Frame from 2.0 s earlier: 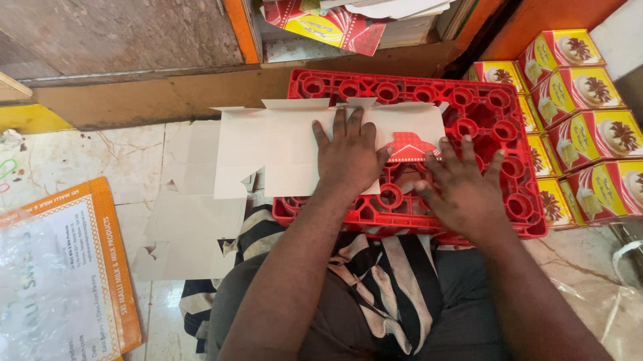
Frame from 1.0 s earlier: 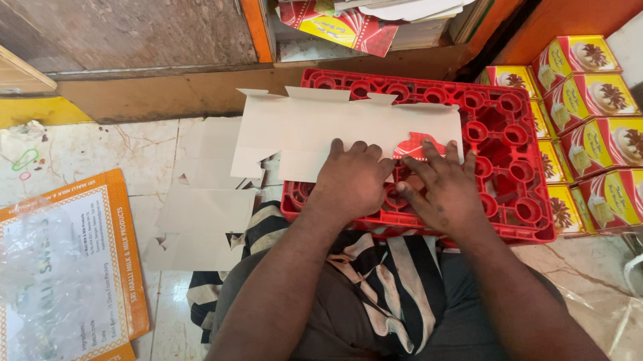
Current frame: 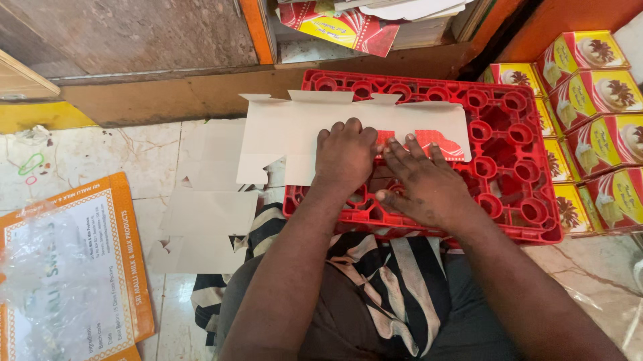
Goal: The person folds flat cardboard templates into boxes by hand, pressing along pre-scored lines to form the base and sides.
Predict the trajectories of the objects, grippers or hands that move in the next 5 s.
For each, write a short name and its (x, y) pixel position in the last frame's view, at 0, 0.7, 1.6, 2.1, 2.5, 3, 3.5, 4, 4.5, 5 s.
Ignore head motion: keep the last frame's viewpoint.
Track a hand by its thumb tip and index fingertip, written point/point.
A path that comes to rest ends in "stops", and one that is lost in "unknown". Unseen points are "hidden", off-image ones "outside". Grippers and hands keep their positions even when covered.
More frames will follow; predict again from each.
red and yellow cardboard box template: (352, 132) (351, 135) (384, 138) (388, 135) (389, 137) (399, 133) (400, 130) (400, 132) (425, 127) (430, 131)
left hand: (378, 149)/(366, 140) (355, 156)/(347, 129) (376, 175)/(372, 147) (369, 184)/(371, 171) (366, 170)/(358, 161) (367, 154)/(348, 143) (361, 161)/(342, 133) (350, 168)/(332, 133) (348, 205)/(345, 157) (358, 171)/(353, 160)
right hand: (379, 196)/(388, 151) (371, 193)/(376, 150) (393, 190)/(399, 154) (399, 187)/(405, 153) (407, 181)/(406, 159) (394, 196)/(402, 153) (380, 199)/(380, 161) (365, 213)/(366, 164) (394, 191)/(398, 151) (391, 192)/(397, 152)

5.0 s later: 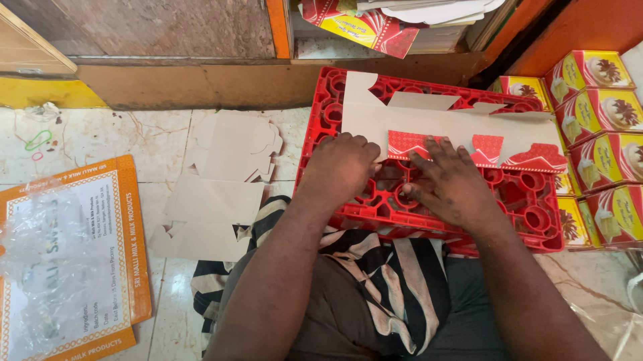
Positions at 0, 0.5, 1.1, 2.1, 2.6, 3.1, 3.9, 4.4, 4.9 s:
red and yellow cardboard box template: (449, 132) (449, 135) (451, 135) (443, 166) (439, 164) (425, 156) (440, 145) (398, 140) (397, 128)
left hand: (374, 168)/(370, 157) (374, 142)/(360, 134) (388, 165)/(383, 155) (353, 119)/(331, 126) (354, 114)/(337, 118) (406, 160)/(397, 151) (459, 212)/(459, 176) (405, 191)/(381, 182) (401, 204)/(394, 204)
right hand: (405, 192)/(412, 153) (406, 195)/(413, 159) (413, 181)/(425, 157) (448, 187)/(459, 162) (489, 198)/(510, 197) (428, 247)/(415, 223) (461, 201)/(474, 149) (447, 229)/(441, 202) (426, 205)/(423, 201)

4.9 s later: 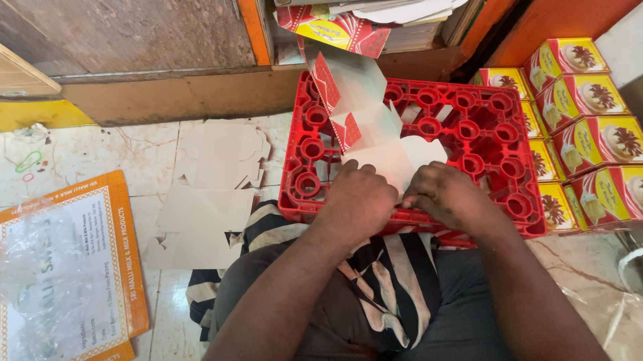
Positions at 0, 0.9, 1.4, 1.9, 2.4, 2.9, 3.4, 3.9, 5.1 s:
red and yellow cardboard box template: (377, 130) (377, 123) (423, 117) (447, 145) (418, 152) (410, 143) (443, 141) (447, 143) (493, 115)
left hand: (385, 204)/(379, 204) (393, 181)/(385, 180) (469, 215)/(455, 198) (425, 190)/(412, 117) (416, 144)/(419, 124) (413, 149)/(405, 131) (434, 191)/(428, 128) (436, 165)/(442, 131) (382, 115)/(377, 113)
right hand: (410, 204)/(408, 199) (412, 177)/(437, 154) (512, 142)/(493, 146) (587, 98)/(592, 95) (462, 169)/(465, 132) (448, 153)/(449, 137) (490, 137)/(500, 120) (540, 143)/(473, 115) (513, 129)/(525, 116)

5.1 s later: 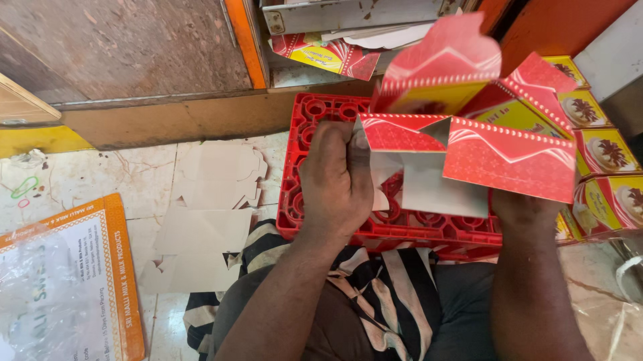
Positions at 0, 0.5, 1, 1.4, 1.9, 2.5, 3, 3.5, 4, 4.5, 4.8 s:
red and yellow cardboard box template: (472, 135) (429, 115) (404, 147) (419, 148) (396, 155) (396, 140) (396, 159) (394, 164) (393, 163) (378, 170) (383, 216)
left hand: (365, 139)/(361, 137) (408, 160)/(409, 158) (422, 170)/(401, 162) (332, 124)/(299, 100) (372, 143)/(344, 110) (406, 174)/(403, 147) (402, 194)/(401, 161) (392, 195)/(395, 157) (401, 195)/(401, 164) (421, 243)/(411, 203) (369, 169)/(353, 139)
right hand: (494, 146)/(505, 134) (477, 196)/(445, 169) (480, 178)/(467, 160) (466, 173)/(453, 140) (462, 159)/(460, 149) (442, 169)/(442, 164) (429, 180)/(438, 177) (425, 174)/(435, 179) (435, 177)/(441, 183) (430, 168)/(439, 158) (427, 173)/(432, 167)

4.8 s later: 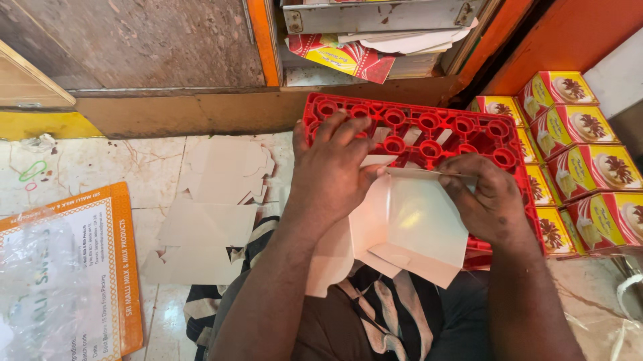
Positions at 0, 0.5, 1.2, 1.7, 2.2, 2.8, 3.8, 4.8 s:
red and yellow cardboard box template: (397, 219) (398, 220) (401, 230) (409, 237) (401, 228) (362, 136) (478, 111) (457, 114)
left hand: (386, 171)/(372, 140) (400, 164)/(396, 157) (406, 184)/(395, 178) (425, 198)/(412, 186) (441, 199)/(409, 174) (437, 172)/(418, 143) (445, 202)/(429, 143) (409, 171)/(400, 163)
right hand: (443, 178)/(448, 173) (449, 188)/(445, 185) (446, 203)/(428, 193) (449, 206)/(441, 196) (448, 189)/(449, 182) (420, 208)/(428, 168) (505, 148)/(494, 135) (447, 155)/(475, 134)

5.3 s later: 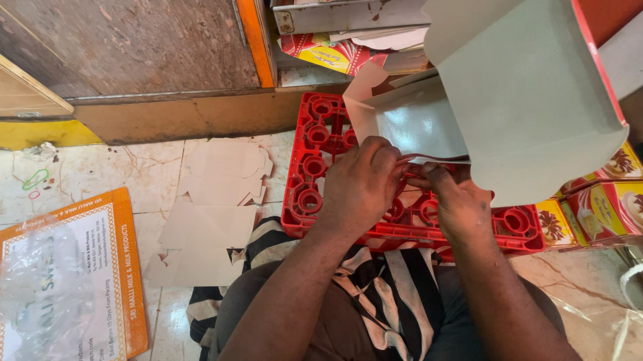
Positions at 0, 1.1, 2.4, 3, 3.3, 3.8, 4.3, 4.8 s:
red and yellow cardboard box template: (447, 120) (442, 164) (424, 121) (403, 136) (399, 147) (408, 143) (409, 134) (413, 125)
left hand: (402, 170)/(394, 157) (414, 199)/(404, 150) (408, 169)/(374, 115) (393, 150)/(366, 137) (380, 145)/(338, 118) (391, 150)/(362, 129) (393, 150)/(374, 122) (399, 161)/(385, 140)
right hand: (432, 164)/(427, 156) (489, 159)/(467, 139) (426, 166)/(443, 166) (426, 174)/(454, 143) (434, 164)/(453, 140) (428, 161)/(449, 137) (421, 165)/(446, 131) (441, 162)/(458, 136)

